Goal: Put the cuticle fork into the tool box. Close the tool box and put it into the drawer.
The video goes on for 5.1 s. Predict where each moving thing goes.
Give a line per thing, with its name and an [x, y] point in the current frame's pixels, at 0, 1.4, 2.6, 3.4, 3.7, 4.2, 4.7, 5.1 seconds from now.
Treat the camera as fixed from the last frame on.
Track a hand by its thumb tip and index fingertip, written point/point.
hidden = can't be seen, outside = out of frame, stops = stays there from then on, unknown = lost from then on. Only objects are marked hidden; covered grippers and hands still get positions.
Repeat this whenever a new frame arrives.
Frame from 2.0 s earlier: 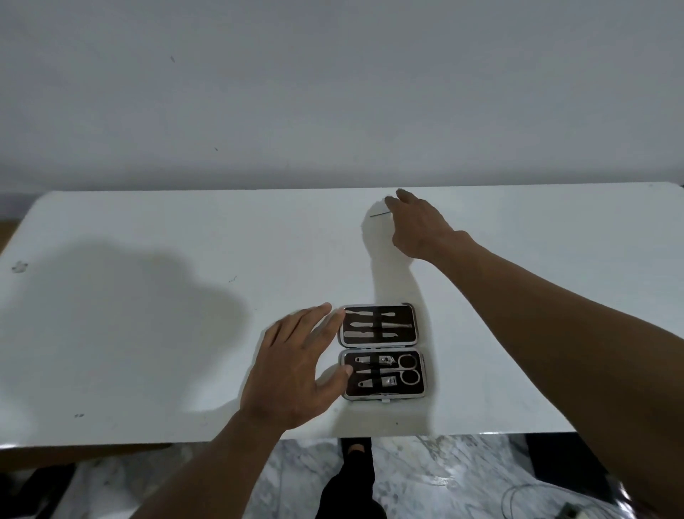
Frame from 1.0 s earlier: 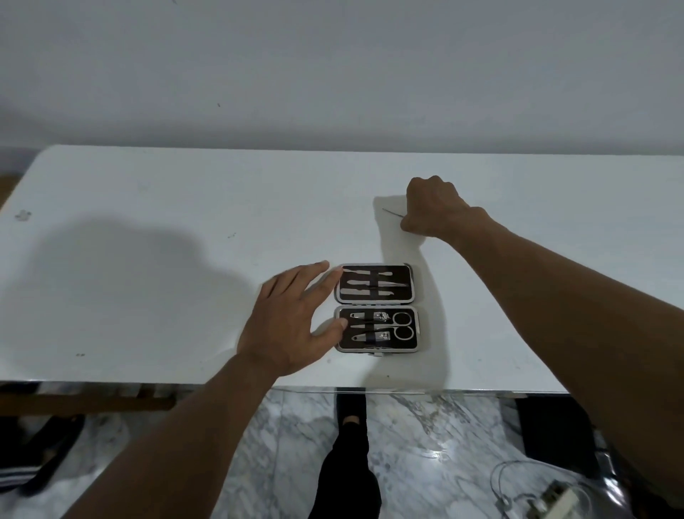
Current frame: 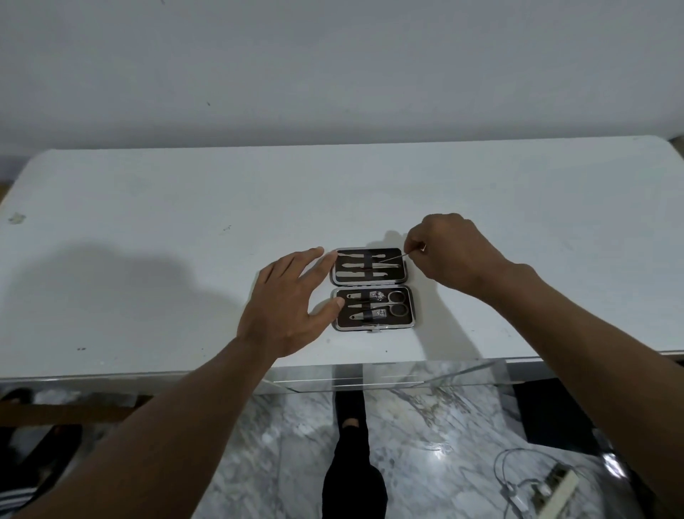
thin metal cuticle fork: [400, 256] [380, 261] [374, 265] [379, 263] [382, 267] hidden hidden hidden
left hand: [336, 294]/[329, 250] [336, 296]/[330, 251] [336, 295]/[330, 249] [336, 296]/[330, 250] [337, 297]/[326, 251] [341, 293]/[326, 251] [333, 305]/[327, 270] [338, 304]/[331, 275]
right hand: [418, 246]/[407, 250] [407, 253]/[388, 259] [388, 250]/[371, 236] [395, 249]/[385, 240] [396, 266]/[400, 248] [409, 305]/[395, 276] [420, 306]/[396, 278] [417, 307]/[408, 266]

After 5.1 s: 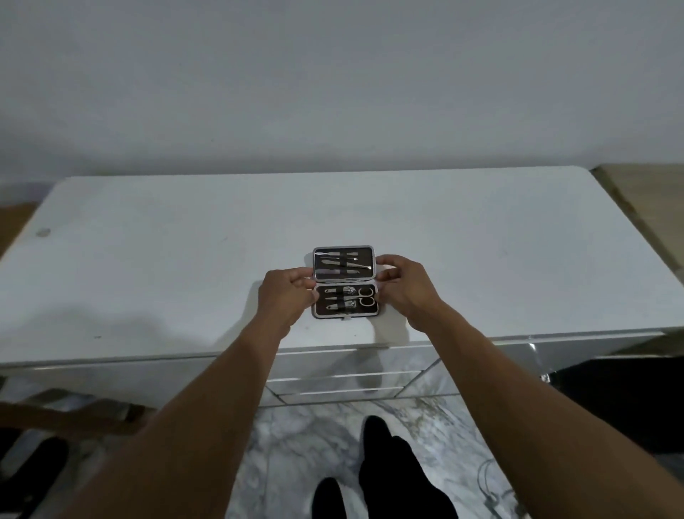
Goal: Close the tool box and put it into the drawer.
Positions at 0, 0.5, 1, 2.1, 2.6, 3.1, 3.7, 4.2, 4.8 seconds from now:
brown checkered manicure tool box: [345, 282] [346, 288] [343, 298] stops
white drawer: [347, 363] [347, 363] [347, 363] [347, 363] [345, 365] [346, 370] [349, 422] [348, 433] [345, 433]
left hand: [317, 299]/[311, 276] [320, 285]/[321, 279] [318, 306]/[314, 287] [320, 310]/[311, 284] [322, 394]/[318, 361] [326, 420]/[316, 368] outside/[319, 477] outside/[319, 512] [313, 478]/[305, 436]
right hand: [381, 299]/[374, 267] [370, 275]/[375, 276] [371, 303]/[374, 287] [373, 311]/[375, 290] [366, 382]/[364, 357] [358, 385]/[364, 358] outside/[381, 469] outside/[386, 498] [372, 499]/[385, 483]

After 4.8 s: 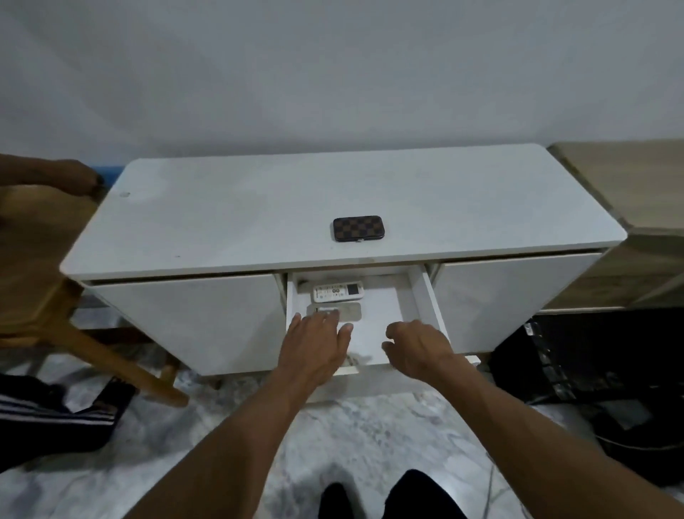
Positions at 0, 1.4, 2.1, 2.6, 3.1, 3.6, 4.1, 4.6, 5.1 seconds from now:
brown checkered manicure tool box: [358, 228] [358, 228] [362, 309] [365, 330] [362, 328] [367, 323] stops
white drawer: [367, 332] [367, 332] [367, 332] [367, 332] [367, 332] [367, 332] [367, 332] [364, 334] [361, 311]
left hand: [345, 324]/[335, 310] [326, 234]/[310, 222] [326, 238]/[310, 221] [325, 239]/[309, 220] [324, 238]/[309, 221] [334, 268]/[329, 250] [340, 393]/[331, 364] [339, 450]/[330, 377] [331, 389]/[325, 330]
right hand: [386, 340]/[394, 339] [356, 243]/[358, 225] [362, 326]/[364, 301] [368, 346]/[367, 324] [364, 344]/[363, 319] [361, 316]/[369, 303] [397, 363]/[402, 345] [412, 405]/[411, 352] [401, 362]/[400, 312]

